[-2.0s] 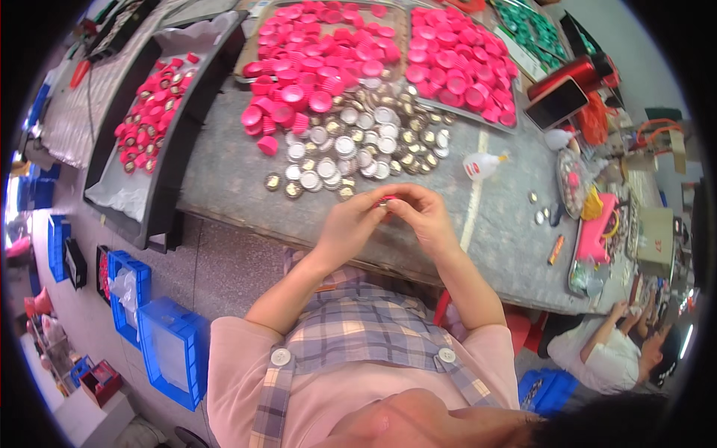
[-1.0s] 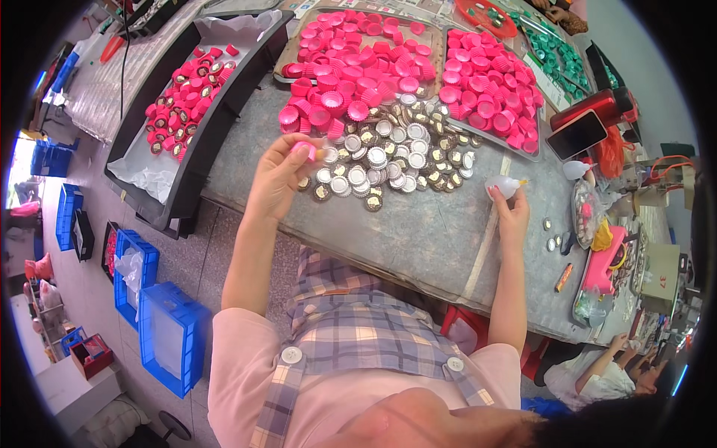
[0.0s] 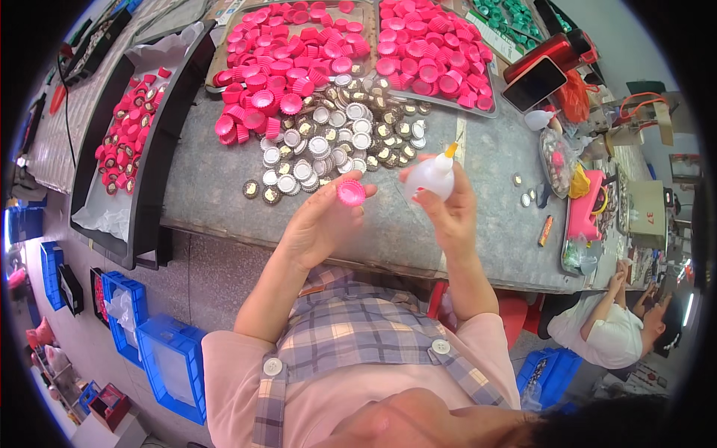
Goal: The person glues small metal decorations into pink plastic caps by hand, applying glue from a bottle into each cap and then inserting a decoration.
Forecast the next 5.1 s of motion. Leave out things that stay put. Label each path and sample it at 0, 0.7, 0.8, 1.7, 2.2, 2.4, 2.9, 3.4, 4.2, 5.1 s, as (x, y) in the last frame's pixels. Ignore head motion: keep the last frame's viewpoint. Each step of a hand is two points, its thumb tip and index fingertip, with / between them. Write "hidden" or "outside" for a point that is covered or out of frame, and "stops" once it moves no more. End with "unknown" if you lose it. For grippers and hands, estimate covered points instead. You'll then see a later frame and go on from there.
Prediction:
white glue bottle with yellow nozzle: (431, 177) (416, 206) (411, 206) (412, 195) (467, 158) (469, 155) (468, 161) stops
pink plastic cap: (351, 193) (344, 191) (343, 192) (334, 192) (321, 185) (277, 160) (296, 170) (322, 186) (343, 193) (356, 193)
round metal decoration: hidden hidden hidden hidden hidden hidden hidden (383, 190) (384, 188) (363, 200)
left hand: (332, 184)/(358, 172) (321, 177)/(346, 174) (319, 178)/(346, 176) (312, 176)/(336, 175) (323, 199)/(327, 173) (265, 163)/(285, 139) (276, 166)/(300, 151) (299, 173)/(324, 165) (322, 183)/(341, 173) (341, 190)/(356, 181)
right hand: (416, 194)/(420, 162) (418, 214)/(429, 189) (417, 216)/(422, 192) (416, 206)/(423, 184) (466, 161)/(472, 141) (465, 159)/(474, 140) (377, 182)/(375, 162) (389, 200)/(389, 185) (388, 199)/(395, 179) (371, 216)/(374, 191)

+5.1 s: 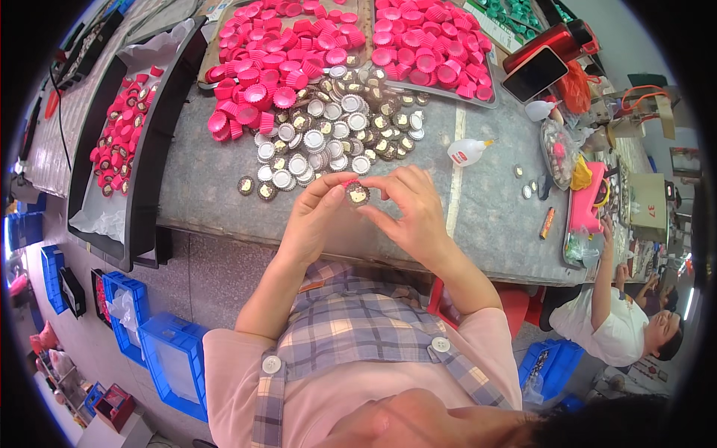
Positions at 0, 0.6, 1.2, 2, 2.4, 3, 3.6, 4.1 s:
pink plastic cap: (352, 187) (353, 187) (359, 194) (361, 193) (361, 189) (403, 175) (304, 132) hidden
round metal decoration: (358, 194) (357, 190) (360, 197) (361, 196) (360, 193) (402, 178) hidden hidden
left hand: (337, 185)/(351, 174) (346, 195)/(352, 171) (354, 205)/(360, 175) (354, 199)/(361, 176) (355, 195)/(363, 174) (396, 181)/(408, 164) (303, 143)/(307, 121) (224, 117)/(211, 104)
right hand: (367, 211)/(370, 185) (369, 206)/(371, 184) (366, 213)/(366, 196) (361, 202)/(359, 179) (368, 196)/(356, 178) (401, 185)/(394, 167) (396, 166)/(393, 135) (490, 154)/(507, 138)

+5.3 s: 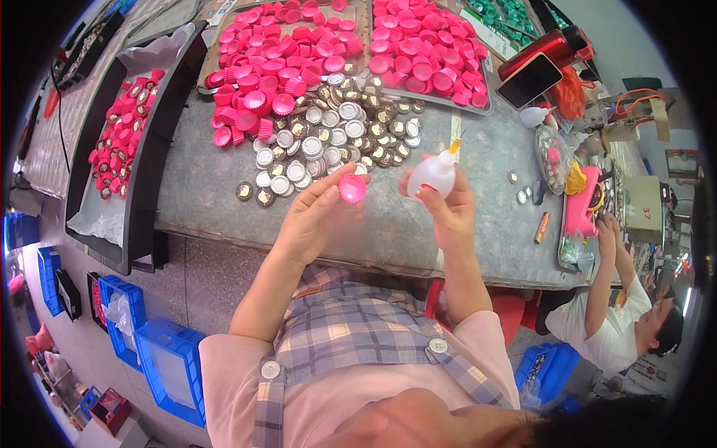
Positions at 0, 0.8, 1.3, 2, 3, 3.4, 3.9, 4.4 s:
white glue bottle with yellow nozzle: (432, 175) (401, 204) (389, 201) (383, 199) (458, 145) (459, 144) (460, 152) (460, 152)
pink plastic cap: (352, 189) (327, 201) (326, 197) (328, 197) (282, 164) (304, 174) (314, 181) (319, 187)
left hand: (335, 185)/(353, 165) (315, 176)/(347, 184) (319, 177)/(347, 185) (318, 176)/(342, 194) (282, 175)/(281, 144) (282, 165)/(310, 150) (291, 174)/(317, 162) (297, 176)/(322, 168)
right hand: (420, 190)/(423, 160) (413, 214)/(410, 190) (408, 209)/(397, 188) (404, 208)/(393, 189) (461, 148)/(459, 130) (457, 150)/(466, 133) (428, 177)/(436, 157) (380, 178)/(376, 165)

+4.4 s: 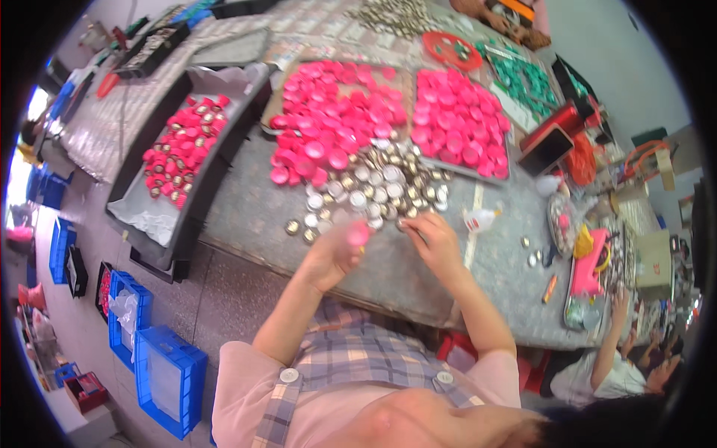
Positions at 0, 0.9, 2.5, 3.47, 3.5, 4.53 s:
pink plastic cap: (357, 234) (378, 228) (375, 227) (369, 230) (371, 231) (379, 239)
round metal decoration: (403, 224) (421, 236) (418, 236) (392, 245) (390, 245) hidden
left hand: (340, 221)/(362, 218) (364, 226)/(380, 213) (366, 234)/(377, 214) (357, 232)/(368, 216) (359, 232)/(370, 216) (373, 245)/(376, 224)
right hand: (409, 233)/(407, 222) (426, 247)/(429, 228) (424, 246)/(427, 231) (399, 255)/(407, 236) (396, 256)/(403, 237) unknown

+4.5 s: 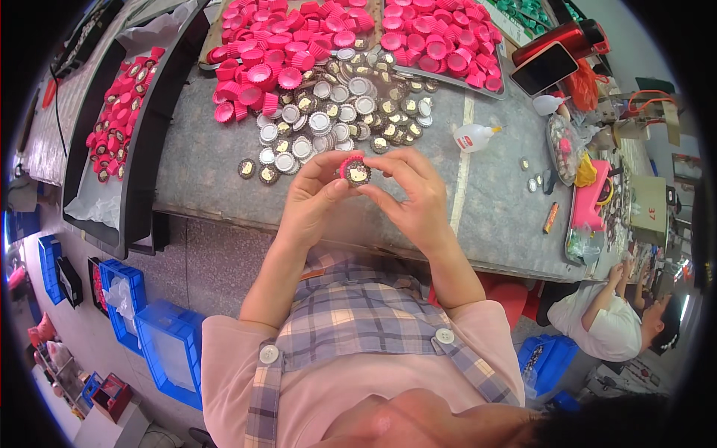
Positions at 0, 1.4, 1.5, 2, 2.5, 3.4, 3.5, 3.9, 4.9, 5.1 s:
white glue bottle with yellow nozzle: (472, 137) (472, 137) (472, 137) (472, 137) (472, 137) (476, 135) (486, 139) (457, 168) (433, 176) (426, 176)
pink plastic cap: (352, 169) (364, 160) (373, 161) (412, 157) hidden hidden hidden hidden hidden hidden
pink plastic cap: hidden hidden hidden hidden hidden (258, 116) (306, 127) (356, 155) (354, 161) (351, 163)
left hand: (345, 178)/(347, 151) (361, 166)/(365, 148) (369, 164)/(374, 145) (403, 163)/(413, 145) (118, 95)/(103, 90) (261, 113)/(262, 97) (292, 121)/(309, 103) (338, 148)/(354, 128) (342, 161)/(347, 138) (335, 159)/(348, 140)

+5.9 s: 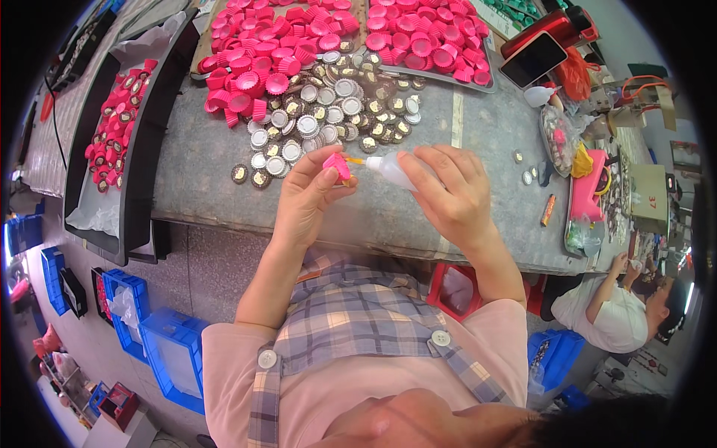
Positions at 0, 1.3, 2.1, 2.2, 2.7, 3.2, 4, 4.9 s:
white glue bottle with yellow nozzle: (394, 170) (462, 134) stops
pink plastic cap: (336, 167) (285, 150) (311, 160) (322, 162) (349, 172) (351, 173) (358, 171) (309, 128)
round metal decoration: (367, 144) (368, 144) (372, 171) (370, 171) (359, 178) (355, 177) (358, 173) hidden
left hand: (330, 165)/(337, 146) (270, 155)/(294, 127) (292, 161)/(310, 140) (302, 162)/(317, 142) (332, 173)/(342, 153) (338, 179)/(348, 158) (355, 179)/(360, 155) (305, 143)/(311, 128)
right hand: (419, 180)/(410, 157) (379, 156)/(368, 140) (380, 183)/(384, 160) (378, 185)/(384, 163) (367, 194)/(373, 167) (368, 191)/(369, 164) (361, 183)/(356, 162) (353, 166)/(344, 137)

